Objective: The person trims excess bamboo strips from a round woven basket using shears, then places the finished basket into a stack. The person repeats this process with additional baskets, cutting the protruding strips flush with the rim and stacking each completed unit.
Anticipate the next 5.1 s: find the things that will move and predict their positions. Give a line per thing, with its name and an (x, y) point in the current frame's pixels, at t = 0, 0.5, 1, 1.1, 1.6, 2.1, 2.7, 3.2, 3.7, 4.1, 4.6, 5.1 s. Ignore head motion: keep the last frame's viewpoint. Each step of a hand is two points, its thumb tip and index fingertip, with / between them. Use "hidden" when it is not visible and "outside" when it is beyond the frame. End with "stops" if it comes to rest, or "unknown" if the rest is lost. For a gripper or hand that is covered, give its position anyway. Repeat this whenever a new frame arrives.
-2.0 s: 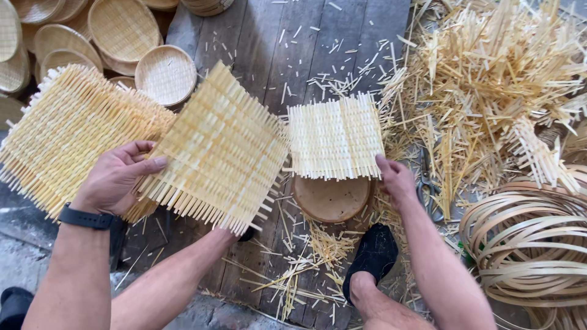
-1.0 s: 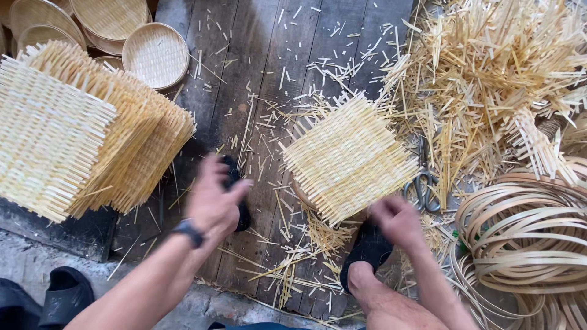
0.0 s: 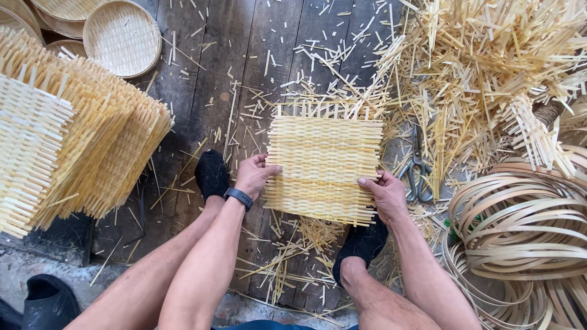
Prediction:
thin bamboo hoop: hidden hidden hidden hidden hidden hidden (504, 329) (477, 216) (378, 179) (344, 179) (324, 169) (324, 171)
left hand: (279, 169)/(274, 157) (280, 167)/(270, 153) (311, 212)/(308, 215) (311, 210)/(310, 208) (312, 208)/(314, 208) (332, 229)/(331, 228) (343, 236)/(342, 229) (390, 152)/(413, 165) (322, 182)/(304, 148) (278, 139)/(275, 164) (280, 161)/(278, 156) (282, 168)/(277, 162)
right hand: (361, 181)/(367, 171) (360, 182)/(366, 174) (364, 183)/(369, 174) (364, 184)/(369, 176) (431, 202)/(448, 197) (503, 329)/outside (547, 320)/(547, 319) (576, 186)/(580, 169) (491, 127)/(451, 138) (421, 143)/(428, 169) (372, 174)/(376, 166) (365, 177)/(371, 171)

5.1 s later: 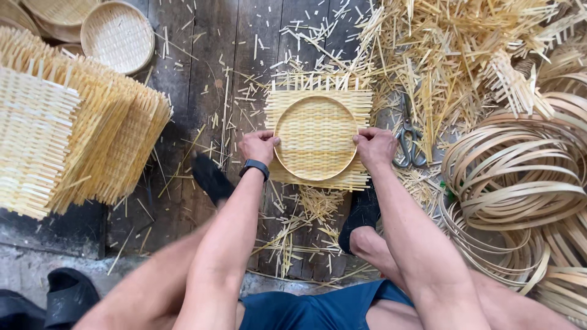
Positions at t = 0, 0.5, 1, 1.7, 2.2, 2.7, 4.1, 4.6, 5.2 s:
yellow woven bamboo mat: (317, 138) (317, 138) (317, 138) (330, 116) (318, 137) (318, 127) (330, 135) (338, 136) (337, 136)
thin bamboo hoop: (316, 138) (318, 137) (316, 138) (326, 124) (318, 139) (317, 128) (329, 136) (337, 137) (336, 138)
metal shears: (407, 133) (407, 133) (407, 133) (407, 133) (407, 133) (407, 133) (373, 144) (375, 131) (386, 132)
left hand: (275, 140)/(270, 135) (280, 140)/(275, 136) (279, 141)/(273, 137) (318, 90)/(319, 90) (315, 97)/(311, 104) (326, 106)/(317, 95) (351, 146)/(321, 110) (352, 154)/(337, 110) (355, 160)/(334, 110)
right hand: (355, 138)/(360, 131) (360, 133)/(364, 129) (354, 137)/(359, 132) (301, 162)/(305, 132) (332, 99)/(327, 108) (478, 106)/(480, 110) (372, 159)/(394, 151) (384, 142)/(402, 140) (400, 138)/(412, 134)

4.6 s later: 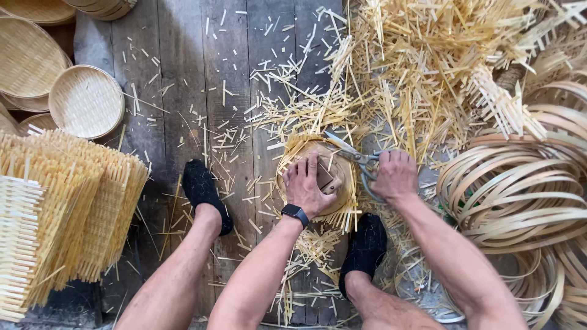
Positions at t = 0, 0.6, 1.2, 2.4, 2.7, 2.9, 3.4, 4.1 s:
yellow woven bamboo mat: (317, 179) (316, 179) (320, 184) (308, 186) (309, 188) (312, 188) (312, 192) (313, 195)
thin bamboo hoop: (317, 179) (316, 179) (320, 184) (308, 186) (309, 188) (312, 188) (313, 192) (313, 195)
wooden disc with handle: (319, 174) (317, 176) (322, 181) (311, 184) (311, 186) (314, 187) stops
left hand: (335, 193)/(314, 151) (339, 199)/(310, 152) (324, 212)/(331, 166) (326, 205)/(321, 178) (319, 215)/(324, 188) (316, 222)/(327, 195) (323, 206)/(306, 163) (311, 215)/(329, 181)
right hand: (370, 172)/(388, 169) (386, 167)/(398, 161) (381, 161)/(390, 157) (366, 170)/(383, 161) (373, 168)/(388, 161) (369, 168)/(381, 161) (380, 163)/(386, 162) (371, 173)/(380, 164)

